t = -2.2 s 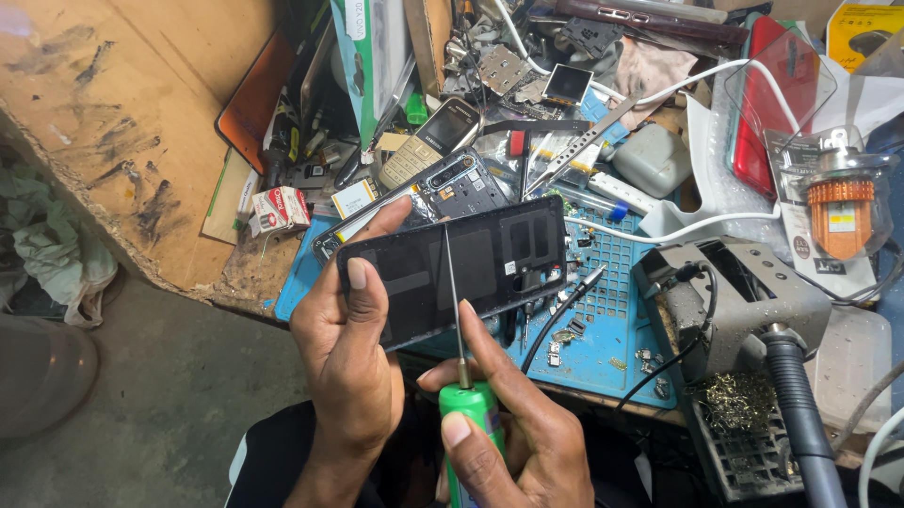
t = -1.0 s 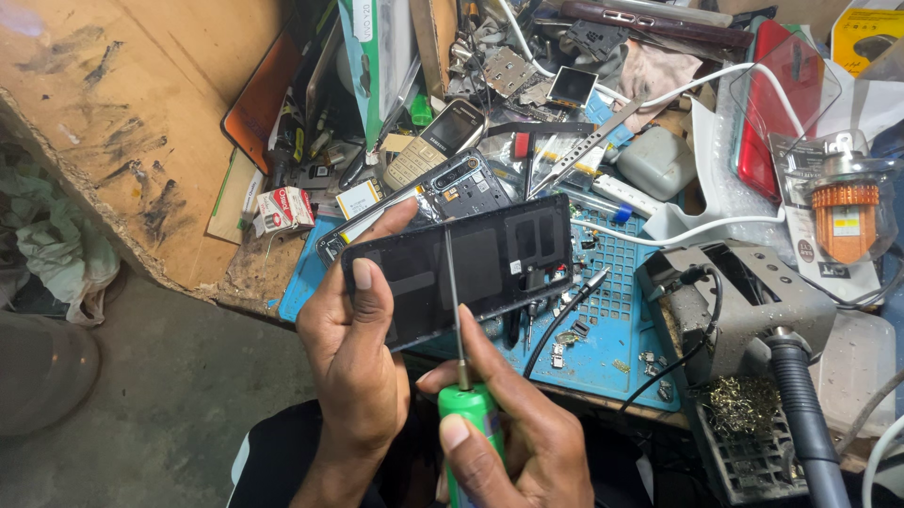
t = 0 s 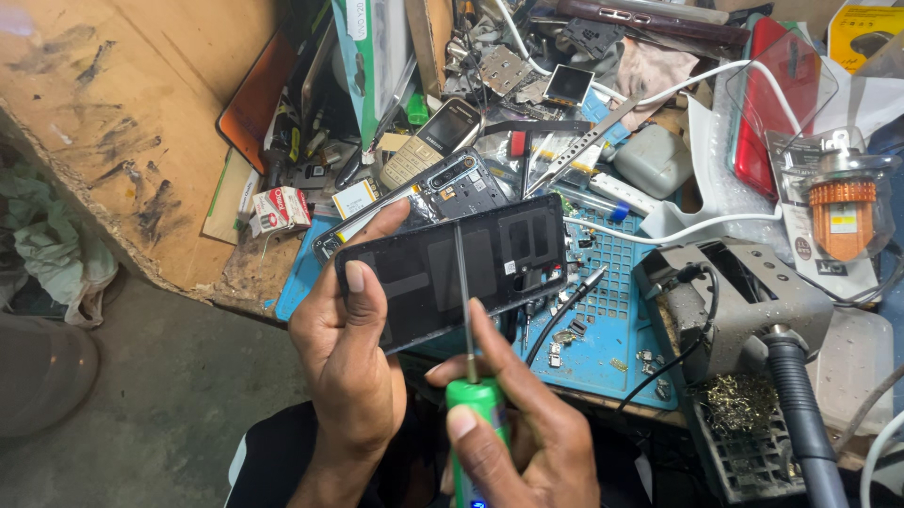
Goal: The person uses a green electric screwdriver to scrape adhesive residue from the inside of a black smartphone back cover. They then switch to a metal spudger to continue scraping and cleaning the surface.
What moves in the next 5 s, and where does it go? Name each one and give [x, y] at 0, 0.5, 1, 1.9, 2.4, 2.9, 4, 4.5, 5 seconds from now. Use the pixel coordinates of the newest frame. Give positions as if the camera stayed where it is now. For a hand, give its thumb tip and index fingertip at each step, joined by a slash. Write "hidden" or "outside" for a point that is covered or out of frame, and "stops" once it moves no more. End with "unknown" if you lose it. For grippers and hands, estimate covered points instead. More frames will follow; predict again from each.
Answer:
green electric screwdriver: [479, 437] [486, 434] [489, 431] [470, 446] [476, 441] [470, 445] [453, 450] [460, 448] [483, 437]
right hand: [462, 411]/[482, 310] [468, 409]/[494, 305] [477, 407]/[498, 307] [452, 426]/[472, 319] [457, 422]/[479, 316] [451, 425]/[471, 321] [430, 439]/[450, 334] [436, 432]/[453, 327] [465, 412]/[490, 315]

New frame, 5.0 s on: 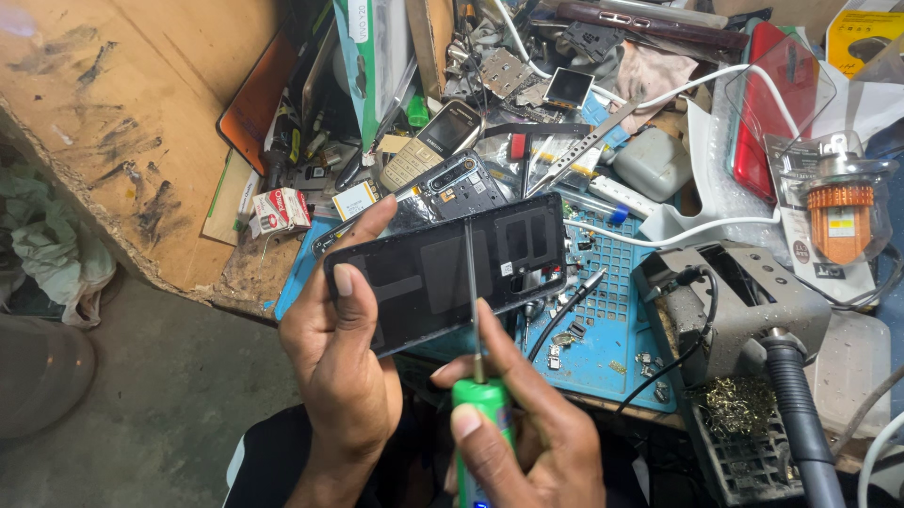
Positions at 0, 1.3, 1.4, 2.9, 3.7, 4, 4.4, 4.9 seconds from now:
black smartphone back cover: [449, 274] [446, 275] [444, 275] [445, 273] [483, 256] [481, 256] [409, 205] [298, 210]
green electric screwdriver: [483, 437] [486, 436] [487, 434] [482, 433] [495, 419] [493, 417] [497, 417] [456, 436]
left hand: [346, 265]/[379, 215] [339, 264]/[375, 217] [339, 264]/[376, 218] [341, 261]/[382, 215] [403, 279]/[409, 251] [441, 315]/[433, 248] [400, 263]/[385, 227] [380, 263]/[345, 229]
right hand: [465, 413]/[490, 315] [471, 406]/[494, 313] [467, 405]/[490, 314] [464, 412]/[485, 318] [479, 393]/[512, 303] [480, 383]/[515, 299] [484, 386]/[527, 295] [440, 405]/[454, 314]

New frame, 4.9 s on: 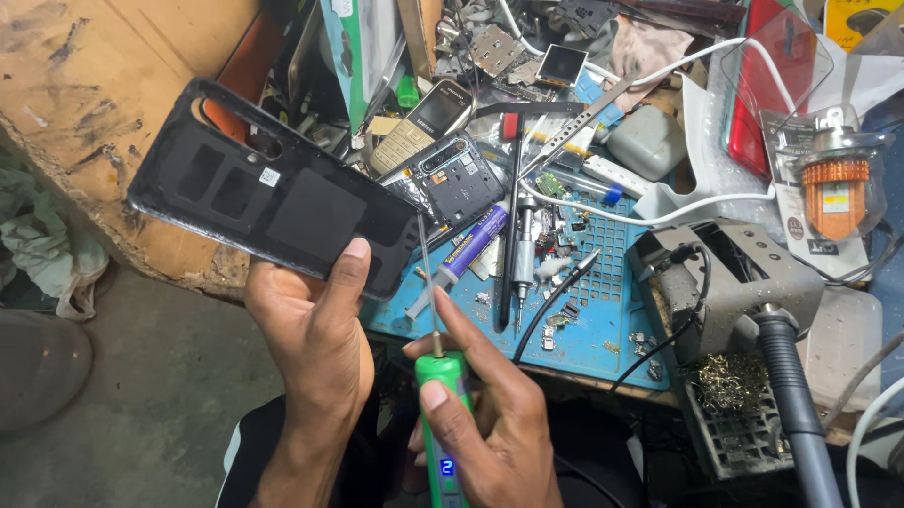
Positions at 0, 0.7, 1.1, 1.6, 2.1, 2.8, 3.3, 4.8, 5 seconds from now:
black smartphone back cover: [278, 193] [320, 225] [344, 229] [306, 226] [321, 226] [314, 224] [312, 229] [342, 235] [265, 230]
left hand: [364, 246]/[328, 213] [397, 257]/[378, 229] [410, 266]/[400, 250] [386, 257]/[371, 231] [394, 262]/[384, 245] [385, 260]/[377, 250] [379, 262]/[372, 252] [394, 272]/[381, 252] [323, 255]/[302, 222]
right hand: [428, 388]/[442, 297] [434, 386]/[446, 298] [432, 391]/[447, 302] [435, 388]/[447, 306] [430, 393]/[445, 310] [429, 397]/[441, 311] [428, 399]/[435, 309] [425, 400]/[434, 302] [425, 403]/[434, 314]

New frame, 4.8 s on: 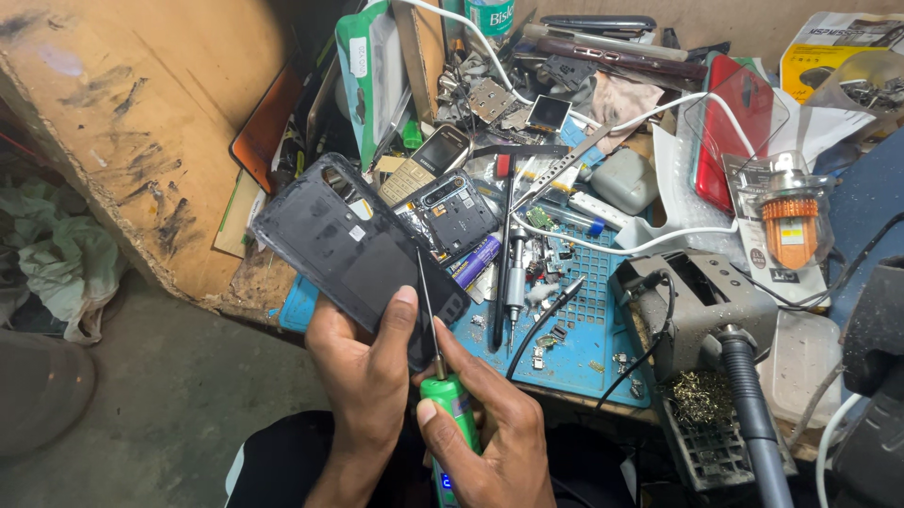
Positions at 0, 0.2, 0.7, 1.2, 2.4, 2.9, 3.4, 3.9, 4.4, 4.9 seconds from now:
black smartphone back cover: [359, 260] [294, 254] [390, 290] [485, 275] [390, 303] [387, 304] [421, 293] [292, 261] [307, 280] [275, 283]
green electric screwdriver: [448, 433] [446, 433] [450, 430] [474, 421] [428, 438] [425, 440] [437, 438] [451, 428] [427, 332] [398, 252]
left hand: [404, 293]/[392, 275] [343, 276]/[324, 248] [379, 268]/[383, 310] [369, 270]/[374, 256] [355, 262]/[307, 236] [284, 257]/[269, 246] [319, 256]/[287, 204] [242, 247]/[278, 192] [217, 266]/[338, 220] [234, 267]/[273, 215]
right hand: [429, 408]/[438, 320] [428, 412]/[437, 332] [444, 413]/[457, 328] [472, 393]/[479, 320] [395, 446]/[403, 355] [396, 446]/[405, 358] [414, 429]/[427, 351] [447, 403]/[464, 321] [439, 293]/[489, 233] [408, 213]/[453, 191]

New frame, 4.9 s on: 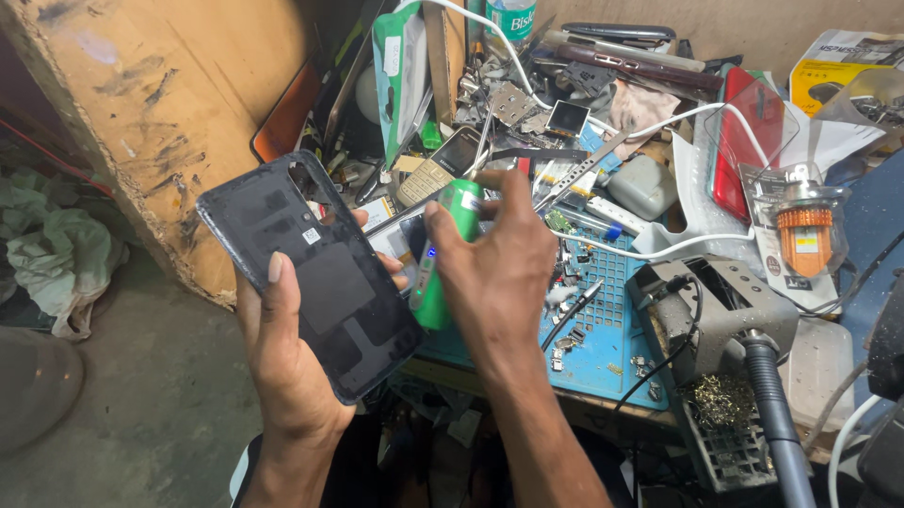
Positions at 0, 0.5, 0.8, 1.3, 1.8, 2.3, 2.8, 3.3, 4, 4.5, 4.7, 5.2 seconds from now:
black smartphone back cover: [311, 275] [368, 292] [385, 293] [352, 272] [435, 301] [438, 290] [427, 293] [417, 290] [400, 273] [378, 266] [367, 264] [373, 257]
green electric screwdriver: [446, 247] [441, 243] [482, 255] stops
black toothbrush with red bristles: [526, 254] [526, 254] [526, 254] [525, 247] [521, 248] [544, 235] [560, 236] [520, 247] [555, 216] [505, 208] [491, 230] [410, 280]
left hand: [276, 257]/[308, 208] [333, 261]/[376, 223] [362, 261]/[391, 227] [412, 282]/[359, 219] [475, 312]/[449, 242] [476, 308]/[456, 242] [468, 304]/[442, 244] [453, 305]/[430, 243] [402, 273]/[405, 219] [300, 240]/[415, 213] [292, 239]/[395, 204] [302, 228]/[415, 198]
right hand: [437, 211]/[479, 192] [443, 198]/[482, 168] [536, 258]/[547, 233] [516, 274]/[541, 237] [516, 265]/[536, 240] [555, 252]/[561, 215] [556, 231]/[560, 185] [532, 256]/[527, 227] [550, 254]/[584, 196] [522, 270]/[510, 233] [508, 287]/[506, 259] [449, 318]/[431, 290]

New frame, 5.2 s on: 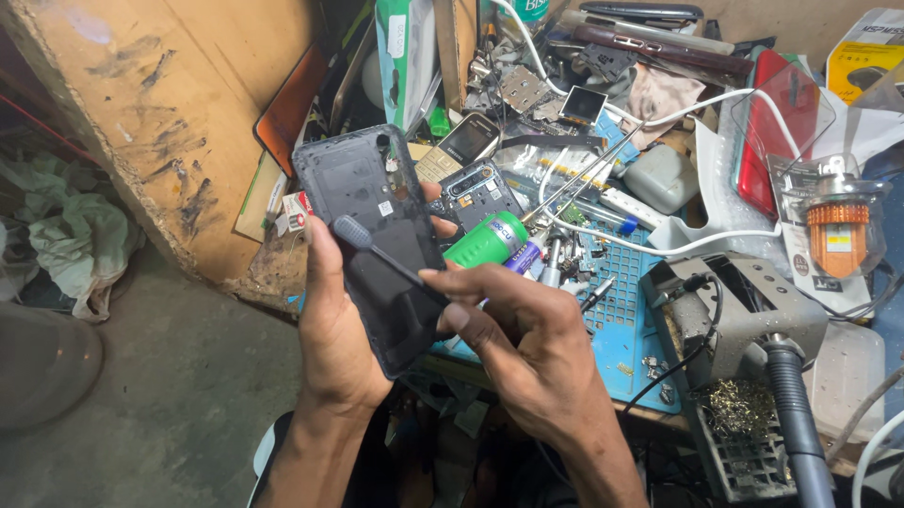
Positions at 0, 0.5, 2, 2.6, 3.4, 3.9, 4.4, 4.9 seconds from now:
black smartphone back cover: [371, 250] [347, 250] [379, 292] [417, 286] [408, 285] [366, 268] [348, 256] [382, 268]
black toothbrush with red bristles: [410, 274] [391, 301] [484, 241] [444, 251] [503, 231] [501, 240] [494, 252] [464, 257]
left hand: [296, 219]/[416, 187] [250, 218]/[376, 168] [281, 232]/[427, 202] [357, 225]/[457, 213] [340, 239]/[437, 217] [277, 223]/[367, 160] [265, 219]/[307, 150] [306, 232]/[346, 146]
right hand: [451, 314]/[433, 285] [450, 330]/[429, 308] [500, 272]/[495, 236] [473, 291]/[465, 253] [516, 269]/[520, 234] [526, 282]/[515, 244] [520, 284]/[507, 250] [499, 287]/[486, 257]

